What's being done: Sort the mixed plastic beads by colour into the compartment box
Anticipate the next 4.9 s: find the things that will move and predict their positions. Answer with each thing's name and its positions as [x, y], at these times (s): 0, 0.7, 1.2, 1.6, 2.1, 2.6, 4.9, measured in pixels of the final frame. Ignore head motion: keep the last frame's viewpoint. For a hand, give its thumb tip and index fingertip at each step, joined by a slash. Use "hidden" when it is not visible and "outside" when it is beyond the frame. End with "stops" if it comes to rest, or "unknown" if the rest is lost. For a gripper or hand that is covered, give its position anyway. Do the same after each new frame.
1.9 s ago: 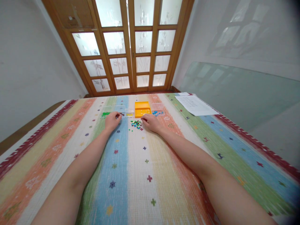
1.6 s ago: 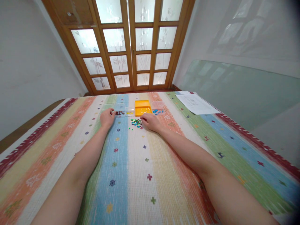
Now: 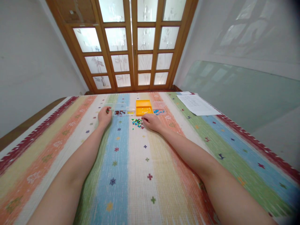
left hand: [111, 111]/[111, 109] [130, 121]/[132, 121] [130, 121]/[132, 122] [132, 124]/[133, 125] [133, 128]/[134, 129] [132, 125]/[133, 126] unknown
right hand: [144, 120]/[142, 121] [137, 128]/[135, 127] [137, 127]/[136, 128] [138, 127]/[137, 127] [157, 109]/[155, 110] [166, 105]/[164, 107] [138, 128]/[135, 125]

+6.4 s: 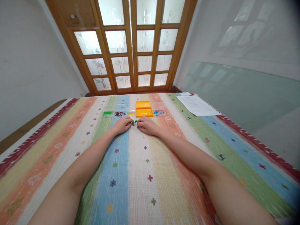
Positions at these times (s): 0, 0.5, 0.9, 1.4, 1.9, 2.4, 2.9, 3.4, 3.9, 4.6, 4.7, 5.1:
left hand: [131, 124]/[134, 124] [131, 124]/[133, 124] [130, 124]/[132, 124] [130, 124]/[132, 124] [130, 124]/[132, 124] [131, 124]/[132, 124] [120, 115]/[121, 114] [109, 111]/[109, 111] [109, 111]/[108, 111] [112, 112]/[111, 109] [118, 114]/[119, 112] [130, 123]/[133, 121]
right hand: [139, 128]/[138, 128] [145, 118]/[144, 118] [157, 111]/[156, 112] [161, 111]/[159, 109] [160, 110]/[158, 110] [156, 111]/[155, 111] [155, 112]/[153, 112] [154, 112]/[152, 113] [153, 113]/[151, 113] stops

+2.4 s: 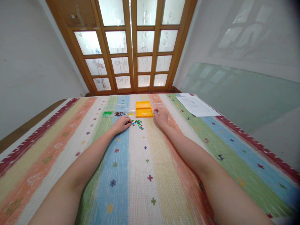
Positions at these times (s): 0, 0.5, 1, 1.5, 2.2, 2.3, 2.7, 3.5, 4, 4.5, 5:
left hand: [131, 124]/[132, 124] [121, 115]/[121, 114] [109, 111]/[109, 111] [109, 111]/[108, 111] [112, 112]/[111, 109] [118, 114]/[119, 112] [130, 123]/[133, 121] [131, 124]/[135, 121] [129, 122]/[132, 121] [128, 122]/[131, 122] [127, 121]/[128, 121]

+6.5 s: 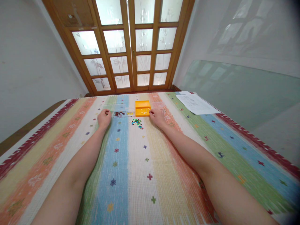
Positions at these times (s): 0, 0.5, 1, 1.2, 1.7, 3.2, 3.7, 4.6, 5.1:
left hand: [110, 113]/[110, 112] [106, 112]/[106, 111] [104, 113]/[104, 111] [104, 113]/[104, 110] [113, 113]/[115, 112] [123, 118]/[125, 118] stops
right hand: [151, 113]/[149, 114] [151, 114]/[149, 114] [148, 116]/[146, 116] [145, 119]/[144, 120] [143, 127]/[140, 127] [142, 126]/[140, 127] [140, 126]/[140, 126] [153, 112]/[151, 113] [144, 132]/[142, 132]

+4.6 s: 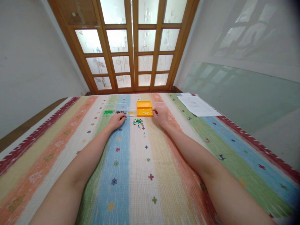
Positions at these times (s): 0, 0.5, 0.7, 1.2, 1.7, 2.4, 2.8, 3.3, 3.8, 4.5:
left hand: [125, 118]/[127, 118] [125, 118]/[127, 118] [125, 118]/[127, 118] [125, 118]/[127, 118] [127, 119]/[129, 119] [134, 122]/[135, 119] [140, 128]/[139, 118] [139, 125]/[139, 120] [137, 123]/[138, 121] [133, 121]/[137, 121]
right hand: [154, 113]/[153, 113] [146, 133]/[143, 132] [145, 133]/[144, 133] [139, 131]/[139, 131] [145, 120]/[144, 121] [162, 109]/[161, 109] [145, 122]/[144, 118] [141, 125]/[139, 120] [140, 123]/[139, 120] [145, 121]/[141, 120]

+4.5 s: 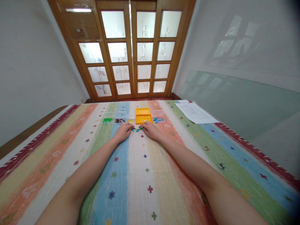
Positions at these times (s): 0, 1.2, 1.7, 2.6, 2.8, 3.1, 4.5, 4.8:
left hand: [132, 130]/[135, 129] [133, 132]/[136, 131] [134, 132]/[136, 131] [134, 132]/[136, 131] [133, 132]/[136, 131] [134, 133]/[137, 130] [126, 125]/[128, 125] [132, 132]/[134, 132]
right hand: [143, 129]/[140, 128] [140, 133]/[137, 132] [140, 133]/[138, 132] [139, 134]/[136, 134] [139, 134]/[136, 134] [145, 124]/[142, 121] stops

